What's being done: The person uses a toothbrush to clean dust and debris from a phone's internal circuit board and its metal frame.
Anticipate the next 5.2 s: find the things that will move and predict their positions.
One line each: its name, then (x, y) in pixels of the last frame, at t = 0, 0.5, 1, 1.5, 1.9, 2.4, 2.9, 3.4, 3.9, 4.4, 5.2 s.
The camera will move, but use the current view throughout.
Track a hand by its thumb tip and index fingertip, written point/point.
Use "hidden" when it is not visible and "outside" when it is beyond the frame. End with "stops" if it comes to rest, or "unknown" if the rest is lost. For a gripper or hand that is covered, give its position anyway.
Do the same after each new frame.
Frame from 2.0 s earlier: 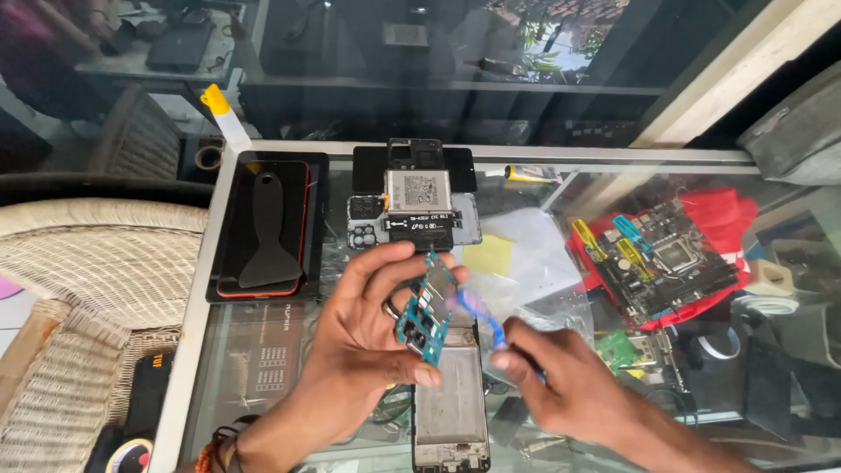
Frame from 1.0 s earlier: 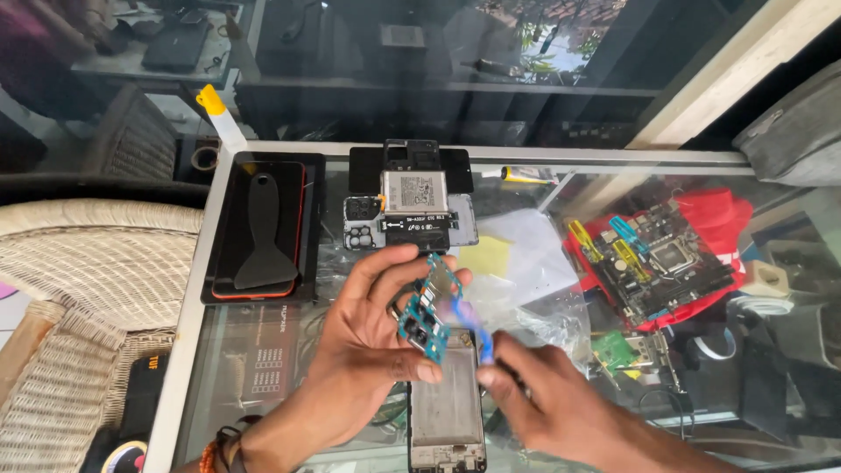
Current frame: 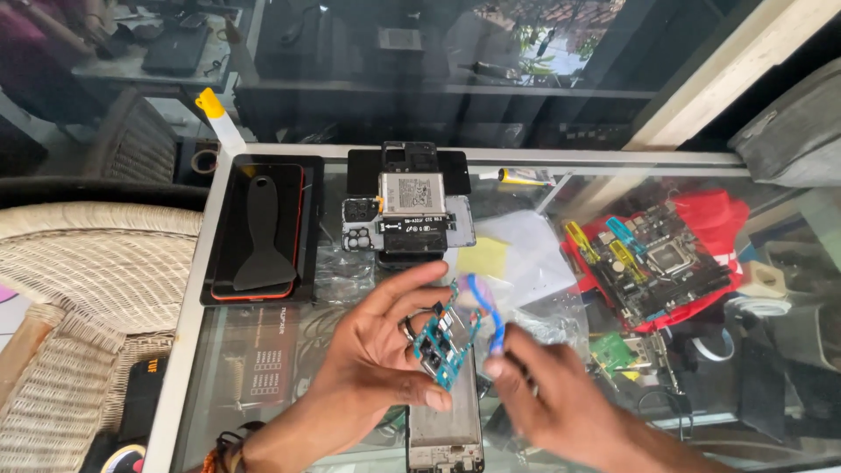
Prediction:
blue toothbrush: (498, 339) (494, 342) (493, 339) (498, 334) (497, 335) (500, 334) (499, 337) (490, 362) (489, 365) (484, 373) (499, 346)
teal phone circuit board: (447, 339) (433, 329) (427, 319) (441, 332) (430, 320) (445, 337) (455, 345) (440, 329) (441, 323) (436, 322) (430, 308)
left hand: (448, 407)/(443, 268) (437, 398)/(434, 255) (428, 384)/(430, 249) (434, 395)/(443, 259) (427, 377)/(428, 246) (436, 403)/(445, 267) (448, 414)/(456, 275) (440, 389)/(443, 256) (442, 388)/(441, 252) (435, 391)/(430, 248) (437, 375)/(410, 254)
right hand: (493, 368)/(490, 378) (486, 371)/(493, 383) (486, 370)/(492, 384) (489, 366)/(494, 380) (489, 367)/(501, 385) (492, 367)/(499, 385) (489, 370)/(480, 374) (487, 388)/(474, 385) (488, 391)/(477, 363) (483, 398)/(487, 393) (494, 373)/(492, 394)

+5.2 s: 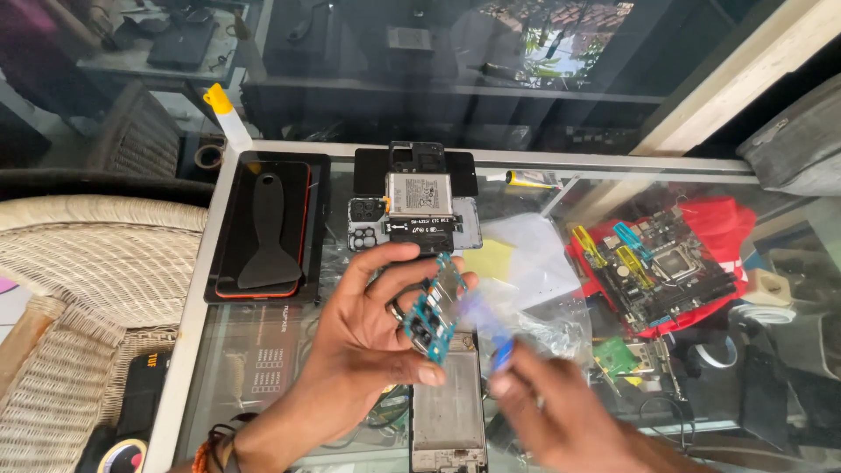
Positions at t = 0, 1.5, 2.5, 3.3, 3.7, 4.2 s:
blue toothbrush: (502, 349) (511, 368) (536, 344) (539, 323) (545, 344) (495, 392)
teal phone circuit board: (436, 310) (447, 331) (482, 375) (487, 378) (475, 367) (447, 347)
left hand: (442, 379)/(416, 255) (453, 403)/(446, 267) (487, 442)/(496, 311) (492, 459)/(499, 312) (482, 448)/(479, 290) (453, 437)/(452, 277)
right hand: (497, 376)/(493, 397) (515, 392)/(469, 346) (506, 397)/(513, 404) (505, 388)/(498, 396) (540, 380)/(497, 392) (491, 404)/(479, 404)

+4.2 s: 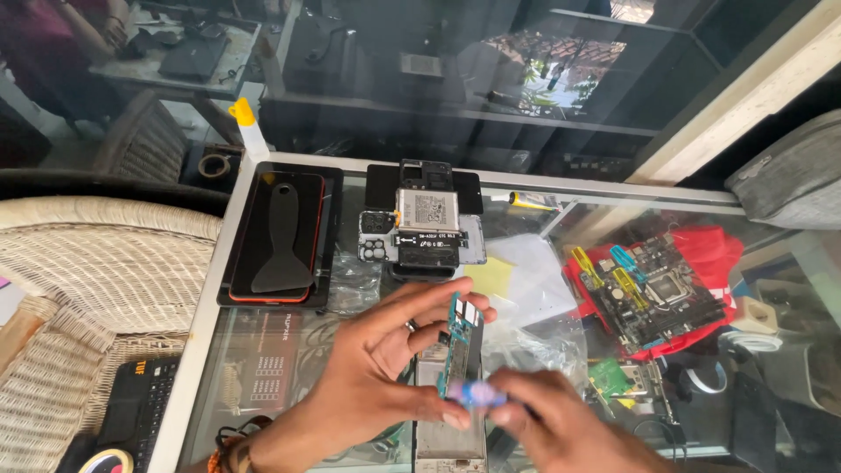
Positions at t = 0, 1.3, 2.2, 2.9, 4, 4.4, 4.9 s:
blue toothbrush: (499, 399) (504, 364) (504, 368) (503, 364) (495, 377) (493, 389) (492, 395)
teal phone circuit board: (461, 347) (468, 359) (470, 366) (469, 362) (462, 344) (463, 344) (463, 335)
left hand: (466, 432)/(466, 282) (472, 435)/(475, 293) (478, 437)/(482, 299) (476, 433)/(480, 294) (465, 414)/(469, 283) (467, 419)/(471, 282) (470, 411)/(470, 277)
right hand: (496, 409)/(483, 411) (508, 385)/(497, 393) (504, 390)/(492, 399) (503, 391)/(493, 403) (500, 400)/(454, 356) (492, 402)/(484, 408) (490, 403)/(481, 412)

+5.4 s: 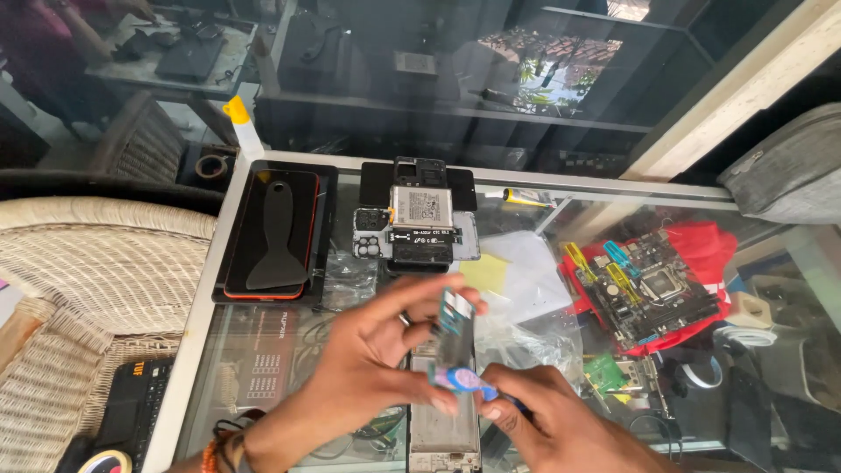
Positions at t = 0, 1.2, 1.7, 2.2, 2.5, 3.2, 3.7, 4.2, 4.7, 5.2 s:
blue toothbrush: (488, 392) (501, 345) (489, 384) (491, 366) (486, 391) (499, 344) (499, 348) (496, 356) (591, 281) (577, 269)
teal phone circuit board: (455, 338) (440, 342) (445, 345) (441, 340) (446, 339) (447, 338) (449, 346) (451, 342) (395, 279) (330, 291)
left hand: (460, 415)/(462, 281) (446, 406)/(455, 276) (450, 415)/(461, 281) (444, 415)/(454, 275) (447, 417)/(457, 276) (456, 403)/(456, 275) (455, 412)/(460, 282) (453, 421)/(457, 276) (409, 345)/(385, 201) (335, 352)/(341, 230)
right hand: (485, 401)/(477, 412) (500, 370)/(498, 383) (484, 398)/(458, 376) (488, 390)/(486, 404) (484, 409)/(450, 378) (499, 363)/(507, 377) (497, 367)/(498, 379) (501, 375)/(493, 389) (567, 310)/(554, 327) (566, 291)/(555, 305)

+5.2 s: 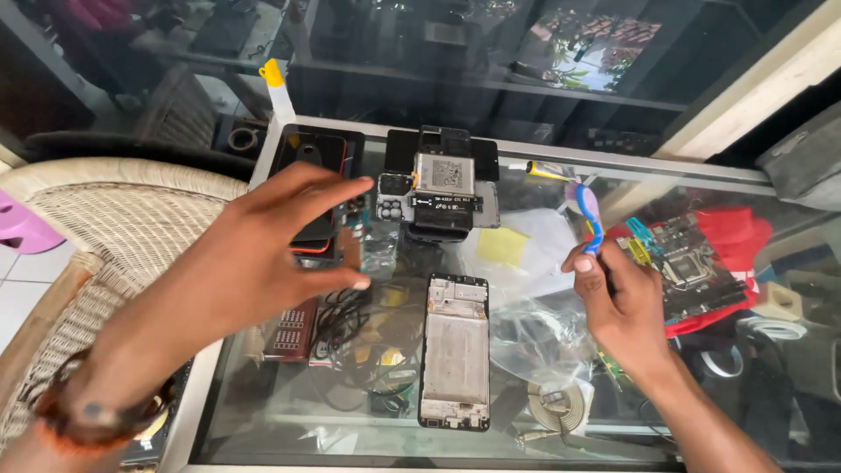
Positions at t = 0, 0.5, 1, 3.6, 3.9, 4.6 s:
blue toothbrush: (595, 239) (586, 232) (597, 227) (498, 280) (484, 283) (515, 311)
teal phone circuit board: (357, 236) (447, 139) (463, 147) (450, 143) stops
metal phone frame: (455, 352) (455, 352) (455, 352) (455, 352) (455, 352) (478, 335)
left hand: (358, 297)/(369, 182) (428, 168)/(466, 111) (433, 125)/(479, 150) unknown
right hand: (583, 259)/(571, 275) (580, 249)/(571, 264) (590, 244)/(581, 259) (486, 317)/(494, 279) (478, 325)/(476, 276) (509, 316)/(540, 278)

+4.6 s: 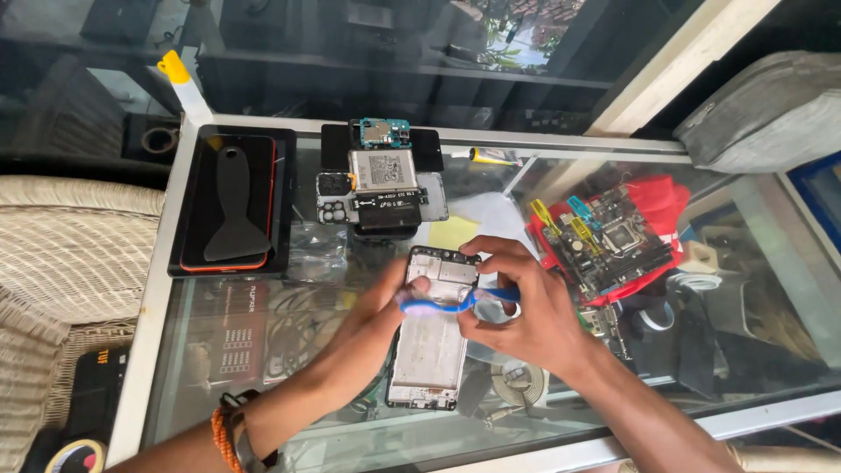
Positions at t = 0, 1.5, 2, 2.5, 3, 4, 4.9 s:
blue toothbrush: (467, 302) (482, 262) (471, 276) (469, 265) (469, 270) (486, 258) (487, 257)
metal phone frame: (432, 331) (417, 309) (412, 306) (403, 293) (406, 296) (418, 297) (421, 299)
left hand: (416, 280)/(438, 256) (386, 260)/(452, 272) (385, 252)/(438, 216) (375, 237)/(427, 204) (377, 239)/(433, 209) (396, 239)/(451, 220) (400, 239)/(458, 219)
right hand: (461, 307)/(487, 267) (506, 264)/(486, 263) (517, 271)/(481, 272) (496, 261)/(483, 260) (488, 268)/(480, 265) (498, 268)/(493, 258) (500, 266)/(499, 254)

